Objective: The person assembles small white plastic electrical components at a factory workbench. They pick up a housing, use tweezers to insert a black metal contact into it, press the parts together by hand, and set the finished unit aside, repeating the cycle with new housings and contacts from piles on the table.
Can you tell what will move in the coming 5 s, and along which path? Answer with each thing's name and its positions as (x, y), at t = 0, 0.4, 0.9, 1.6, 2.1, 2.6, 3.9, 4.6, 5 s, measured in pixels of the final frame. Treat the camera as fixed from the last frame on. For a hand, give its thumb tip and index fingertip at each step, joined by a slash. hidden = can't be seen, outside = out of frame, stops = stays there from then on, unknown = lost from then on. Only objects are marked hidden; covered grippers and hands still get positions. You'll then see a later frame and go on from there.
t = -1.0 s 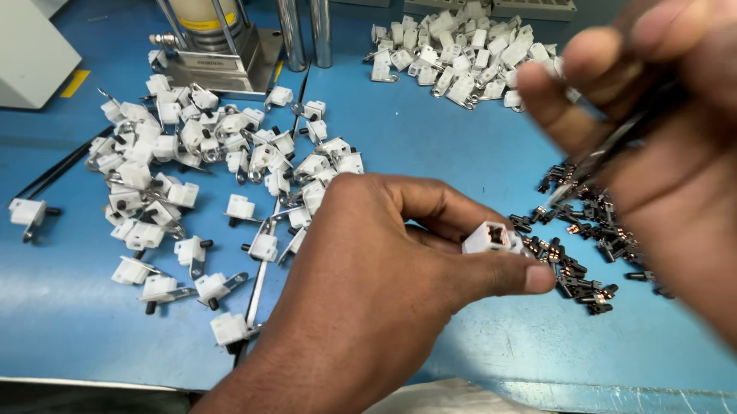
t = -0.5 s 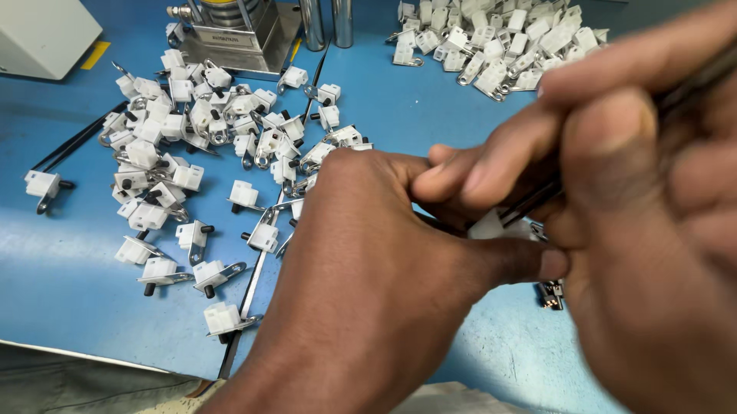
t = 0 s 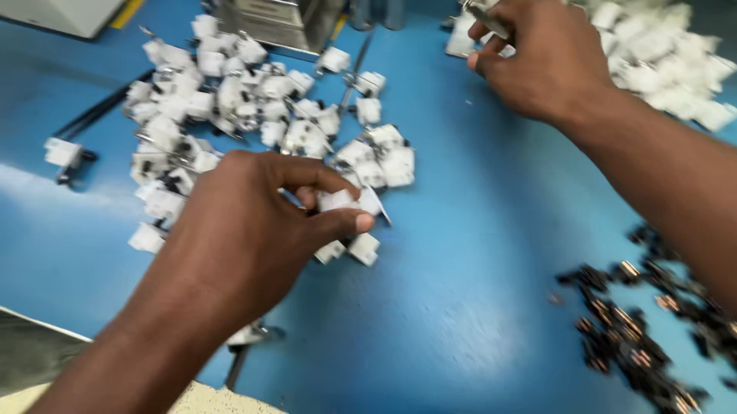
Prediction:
metal tweezers: (489, 21) (561, 126) (577, 185) (599, 261) (567, 227) (541, 401) (691, 301) (681, 385) (505, 233)
white plastic housing with metal tab: (463, 34) (469, 162) (501, 322) (411, 331) (252, 358) (221, 404) outside (290, 347) (202, 302)
black plastic plunger: hidden hidden hidden (489, 315) (316, 353) (286, 399) outside (362, 343) (320, 277)
small copper contact: (555, 299) (555, 299) (555, 299) (517, 277) (487, 260) (410, 319) (444, 304) (412, 314) (373, 254)
left hand: (375, 217)/(350, 206) (466, 184)/(436, 177) (529, 343)/(502, 336) (464, 329)/(491, 341) (239, 401)/(348, 338) outside/(328, 385) outside (315, 409)/(377, 318) (172, 348)/(295, 301)
right hand: (480, 67)/(491, 42) (510, 189)/(519, 162) (581, 268)/(585, 247) (564, 297)/(589, 289) (505, 269)/(495, 260) (459, 363)/(436, 319) (514, 321)/(489, 293) (449, 332)/(461, 307) (408, 252)/(400, 256)

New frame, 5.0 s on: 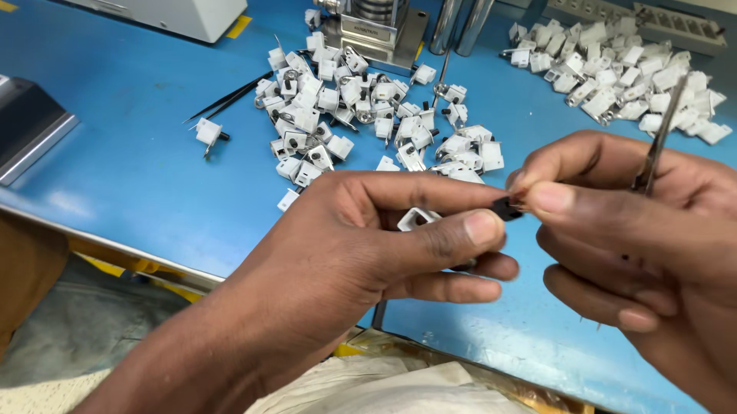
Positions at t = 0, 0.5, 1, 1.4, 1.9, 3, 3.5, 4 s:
metal tweezers: (647, 173) (658, 224) (667, 244) (649, 214) hidden (693, 214) (728, 178) (708, 168)
white plastic housing with metal tab: (421, 223) (453, 245) (532, 298) (527, 269) (510, 225) (588, 242) (599, 225) (635, 217)
black plastic plunger: (507, 208) (532, 254) (565, 270) (577, 235) (564, 250) hidden hidden hidden
left hand: (477, 222)/(501, 219) (505, 256)/(520, 265) (579, 297)/(582, 296) (585, 270)/(564, 269) (546, 235)/(542, 235) (647, 268)/(628, 248) (646, 256)/(616, 234) (703, 240)/(653, 233)
right hand: (562, 194)/(537, 207) (562, 234)/(547, 235) (581, 272)/(559, 248) (582, 236)/(574, 225) (564, 257)/(561, 257) (609, 209)/(608, 215) (696, 136)/(664, 140) (652, 107)/(584, 95)

